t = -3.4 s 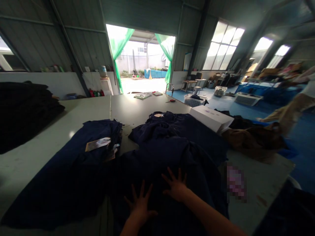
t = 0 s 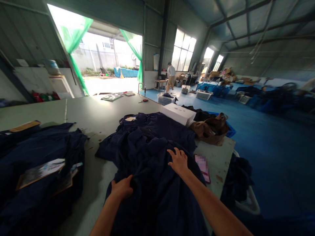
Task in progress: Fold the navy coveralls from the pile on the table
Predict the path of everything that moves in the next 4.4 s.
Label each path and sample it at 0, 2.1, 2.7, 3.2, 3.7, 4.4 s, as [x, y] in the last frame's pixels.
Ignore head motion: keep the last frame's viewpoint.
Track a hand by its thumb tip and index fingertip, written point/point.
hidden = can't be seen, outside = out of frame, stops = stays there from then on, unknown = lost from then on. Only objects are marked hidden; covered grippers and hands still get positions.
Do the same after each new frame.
navy coveralls with hang tags: [155, 187] [166, 155] [164, 154] [169, 153] [165, 159] [166, 164]
left hand: [130, 187]/[132, 179] [159, 158]/[157, 151] [176, 152]/[176, 145] [186, 143]/[182, 137] [168, 141]/[170, 141] [159, 154]/[161, 148]
right hand: [171, 163]/[169, 151] [185, 150]/[183, 142] [200, 132]/[198, 133] [192, 138]/[188, 133] [181, 139]/[180, 136] [194, 146]/[189, 135]

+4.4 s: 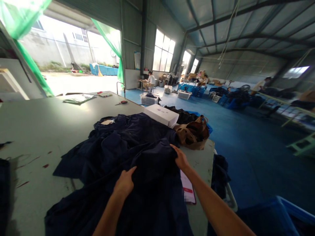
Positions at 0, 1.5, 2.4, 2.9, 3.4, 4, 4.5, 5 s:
navy coveralls with hang tags: [140, 193] [139, 191] [131, 177] [136, 188] [134, 196] [134, 202] [135, 202] [135, 198]
left hand: [131, 180]/[135, 167] [121, 175]/[125, 161] [117, 152]/[119, 147] [129, 168]/[130, 165] [130, 171]/[132, 170] unknown
right hand: [176, 159]/[170, 145] [153, 157]/[154, 146] [136, 141]/[136, 139] [150, 152]/[145, 146] [149, 158]/[143, 149] [155, 164]/[150, 166] [153, 156]/[151, 157] [152, 151]/[147, 149]

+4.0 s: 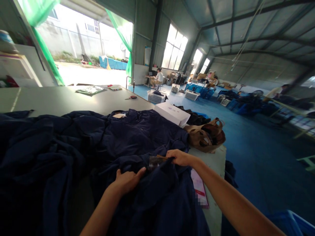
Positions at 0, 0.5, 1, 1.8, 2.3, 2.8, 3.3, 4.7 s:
navy coveralls with hang tags: [150, 198] [152, 198] [151, 194] [151, 193] [150, 193] [151, 187] [150, 181] [149, 180]
right hand: [171, 163]/[166, 165] [171, 155]/[168, 155] [167, 149]/[162, 147] [159, 156]/[153, 156] [160, 157]/[158, 148] [152, 142]/[151, 137] [152, 142]/[151, 138] [144, 147]/[143, 147]

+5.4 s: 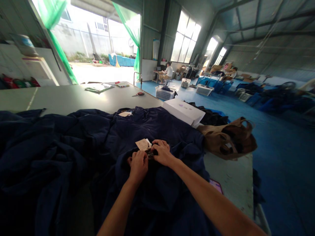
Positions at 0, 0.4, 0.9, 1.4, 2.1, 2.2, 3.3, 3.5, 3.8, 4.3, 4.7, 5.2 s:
navy coveralls with hang tags: [157, 193] [157, 194] [157, 197] [155, 191] [155, 197] [155, 194] [153, 201] [153, 201] [153, 201] [153, 201] [153, 201] [148, 213]
left hand: [146, 157]/[147, 158] [145, 155]/[146, 157] [141, 166]/[141, 168] [120, 168]/[122, 167] [142, 175]/[142, 163] [137, 168]/[137, 161] [140, 189]/[131, 161] [138, 186]/[130, 159] [138, 219]/[140, 191] outside/[157, 223] outside outside
right hand: [152, 157]/[151, 152] [150, 158]/[150, 155] [166, 159]/[158, 155] [177, 147]/[174, 148] [161, 167]/[161, 150] [164, 176]/[160, 147] [161, 159]/[161, 149] [163, 154]/[163, 145] [167, 190]/[164, 171] outside/[178, 227] outside outside

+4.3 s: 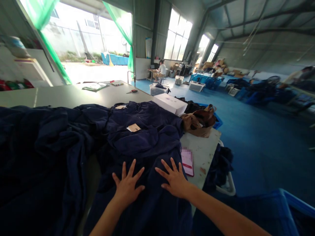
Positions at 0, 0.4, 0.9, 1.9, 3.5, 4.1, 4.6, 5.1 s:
navy coveralls with hang tags: [145, 174] [145, 174] [142, 178] [142, 157] [139, 154] [142, 154] [144, 156] [145, 159]
left hand: [140, 186]/[143, 167] [148, 209]/[150, 181] [155, 225]/[154, 199] [126, 182]/[131, 174] [114, 151]/[108, 152] [113, 157]/[108, 154] [124, 144]/[124, 141] [124, 148]/[123, 141]
right hand: [163, 187]/[156, 168] [174, 190]/[165, 177] [187, 200]/[179, 200] [174, 142]/[172, 143] [167, 137]/[172, 123] [175, 124]/[173, 118] [159, 131]/[158, 129] [151, 137]/[147, 132]

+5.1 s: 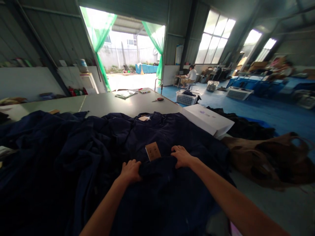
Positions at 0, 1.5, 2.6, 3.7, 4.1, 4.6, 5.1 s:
navy coveralls with hang tags: [165, 193] outside hidden hidden hidden hidden hidden
left hand: [140, 179]/[141, 167] outside outside outside/[161, 219] outside/[149, 215] outside/[126, 229] [108, 229]/[114, 205]
right hand: [177, 168]/[171, 158] outside outside outside/[170, 233] outside/[167, 227] outside/[166, 227] [173, 230]/[166, 205]

